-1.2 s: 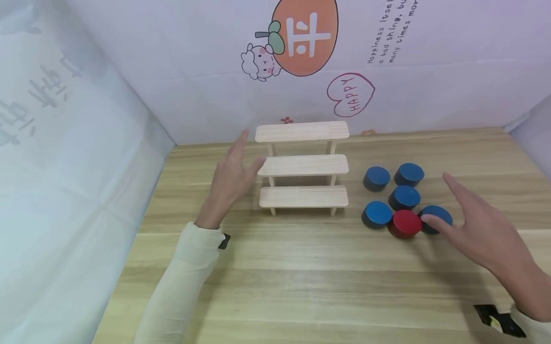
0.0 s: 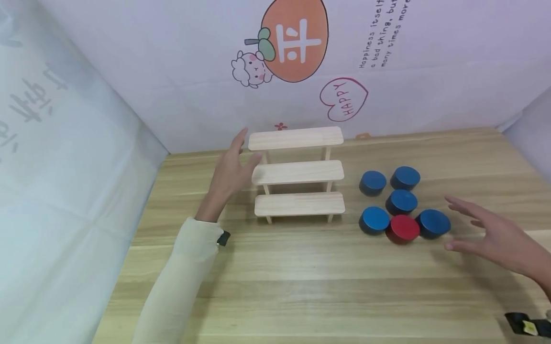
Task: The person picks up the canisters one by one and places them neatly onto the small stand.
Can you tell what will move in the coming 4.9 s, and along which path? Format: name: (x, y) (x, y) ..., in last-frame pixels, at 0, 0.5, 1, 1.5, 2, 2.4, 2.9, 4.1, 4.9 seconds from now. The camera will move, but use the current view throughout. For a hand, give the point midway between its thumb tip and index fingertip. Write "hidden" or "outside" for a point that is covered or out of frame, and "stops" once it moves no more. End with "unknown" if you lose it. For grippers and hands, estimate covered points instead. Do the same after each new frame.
blue round canister: (433, 224) (433, 224) (433, 224) (433, 224) (433, 224) (433, 222) (441, 211) (412, 171) (357, 150)
right hand: (448, 219) (449, 221) (443, 221) (434, 222) (429, 222) (432, 222) (441, 209) (413, 167) (356, 146)

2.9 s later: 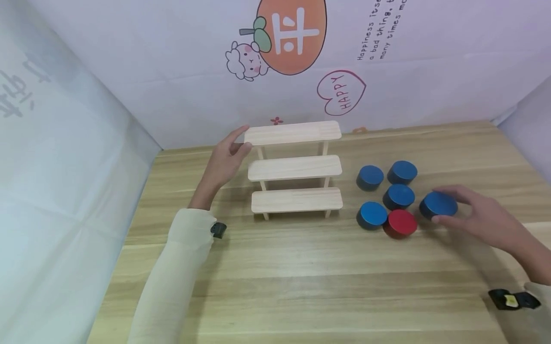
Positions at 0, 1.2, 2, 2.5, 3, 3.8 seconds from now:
blue round canister: (438, 206) (411, 166) (356, 145) (314, 135) (282, 127) (269, 123)
right hand: (438, 204) (411, 162) (354, 141) (313, 133) (281, 126) (268, 121)

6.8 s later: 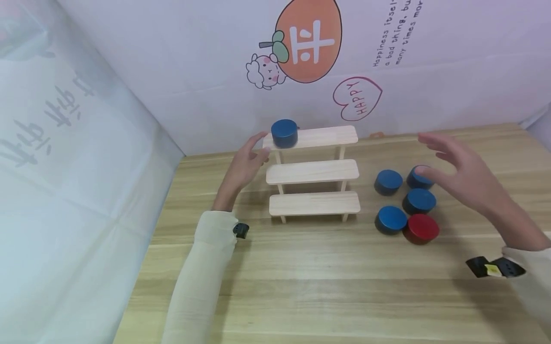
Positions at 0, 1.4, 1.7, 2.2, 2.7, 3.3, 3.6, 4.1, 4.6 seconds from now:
right hand: (423, 151) (458, 170) (458, 171) (449, 170) (438, 170) (429, 171) stops

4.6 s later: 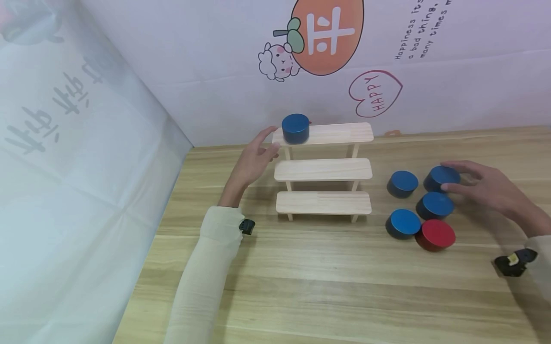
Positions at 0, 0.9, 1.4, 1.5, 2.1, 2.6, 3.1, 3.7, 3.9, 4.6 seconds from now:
blue round canister: (442, 180) (448, 170) (446, 165) (445, 163) (436, 153) (433, 142) (418, 132) (388, 121) (374, 121) (352, 121)
right hand: (447, 173) (452, 164) (450, 157) (450, 156) (442, 144) (439, 133) (424, 123) (391, 112) (376, 112) (354, 113)

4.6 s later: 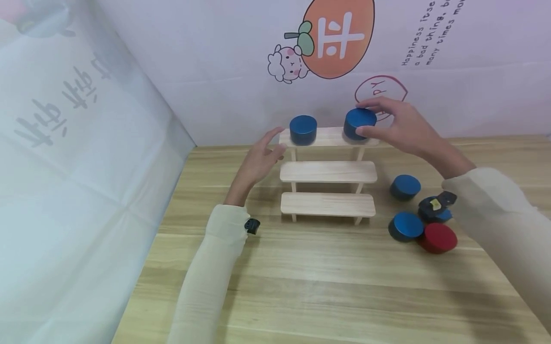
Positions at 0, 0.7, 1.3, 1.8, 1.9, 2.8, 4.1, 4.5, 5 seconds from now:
left hand: (291, 135) (290, 134) (290, 133) (289, 132) (289, 135) (281, 149) (291, 160) (291, 163) (293, 165)
right hand: (361, 116) (355, 120) (358, 121) (373, 122) (377, 124) (408, 140) (464, 181) (484, 195) (493, 222)

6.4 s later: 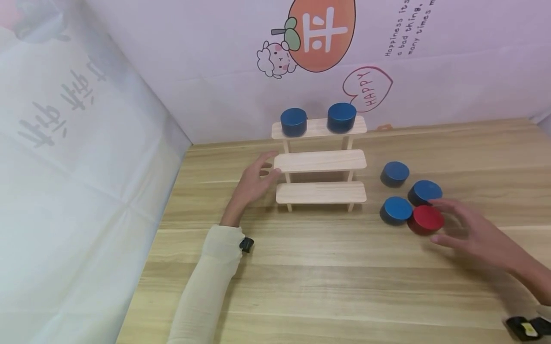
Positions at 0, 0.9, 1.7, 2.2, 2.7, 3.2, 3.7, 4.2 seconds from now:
red round canister: (426, 220) (426, 221) (438, 220) (441, 211) (426, 193) (398, 183) (365, 175) (339, 167)
right hand: (434, 219) (426, 220) (440, 215) (441, 206) (427, 190) (400, 181) (365, 173) (339, 165)

